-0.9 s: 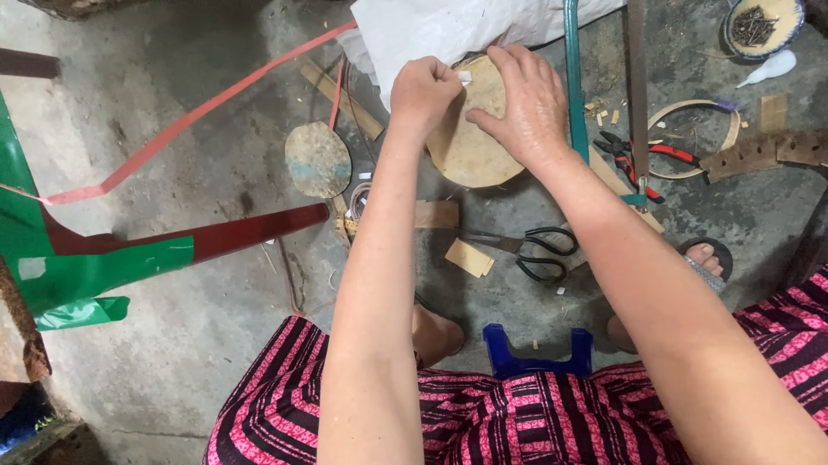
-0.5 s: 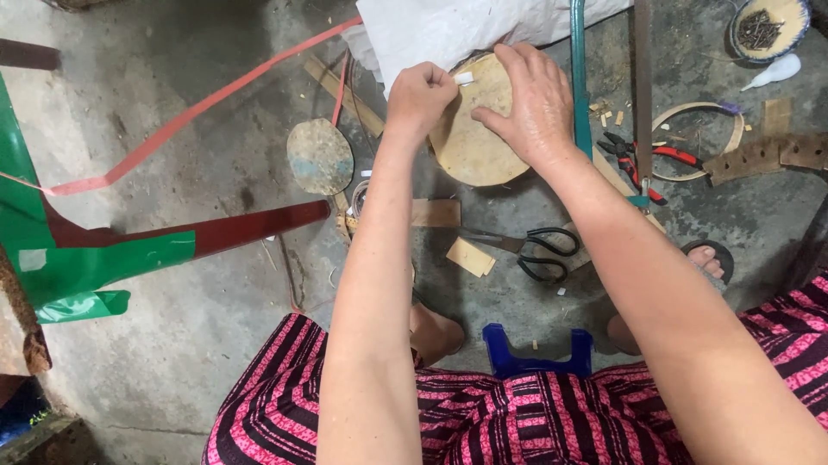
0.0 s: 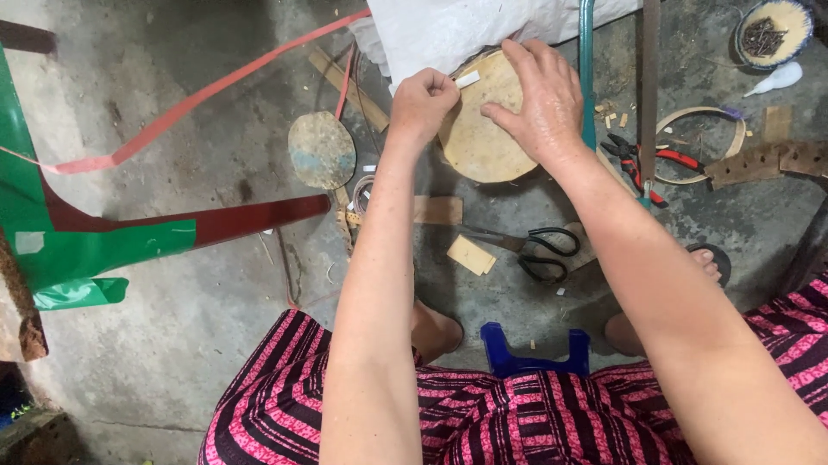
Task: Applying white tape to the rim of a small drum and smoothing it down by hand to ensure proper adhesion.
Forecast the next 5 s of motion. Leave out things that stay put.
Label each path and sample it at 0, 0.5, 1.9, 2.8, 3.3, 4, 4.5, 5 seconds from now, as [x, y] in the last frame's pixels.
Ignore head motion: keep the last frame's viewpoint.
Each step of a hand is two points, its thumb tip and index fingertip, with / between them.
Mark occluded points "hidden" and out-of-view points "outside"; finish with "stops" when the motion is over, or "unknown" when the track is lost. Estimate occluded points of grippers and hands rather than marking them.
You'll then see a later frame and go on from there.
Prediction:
left hand: [452, 95]/[454, 97] [447, 102]/[448, 102] [309, 187]/[324, 178] [464, 202]/[456, 178] [496, 217]/[516, 173] [498, 178]/[501, 154] [500, 179]/[497, 159] [504, 177]/[496, 152]
right hand: [491, 108]/[506, 43] [492, 109]/[508, 43] [603, 115]/[615, 95] [546, 236]/[549, 229] [547, 249]/[549, 236] [548, 263]/[550, 238] [549, 261]/[554, 238] [550, 261]/[557, 237]

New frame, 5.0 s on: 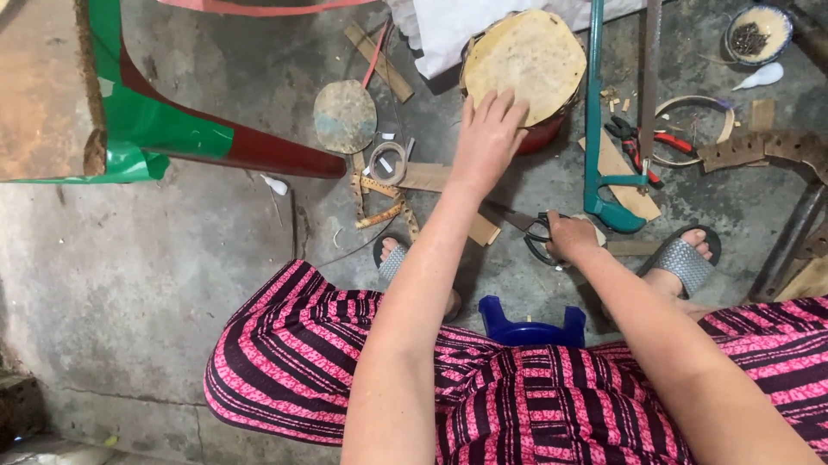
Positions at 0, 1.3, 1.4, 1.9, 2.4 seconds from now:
black-handled scissors: [532, 226] [522, 211] [527, 214] [534, 222] [503, 207]
small white glue bottle: [276, 186] [276, 186] [276, 186] [276, 186] [294, 198]
left hand: [526, 132]/[524, 103] [70, 358]/[125, 368] [164, 251]/[182, 252] [325, 199]/[312, 185] [323, 217]/[319, 213]
right hand: [551, 245]/[558, 224] [547, 222]/[553, 214] [554, 225]/[560, 217] [567, 239]/[574, 228] [530, 229]/[531, 217]

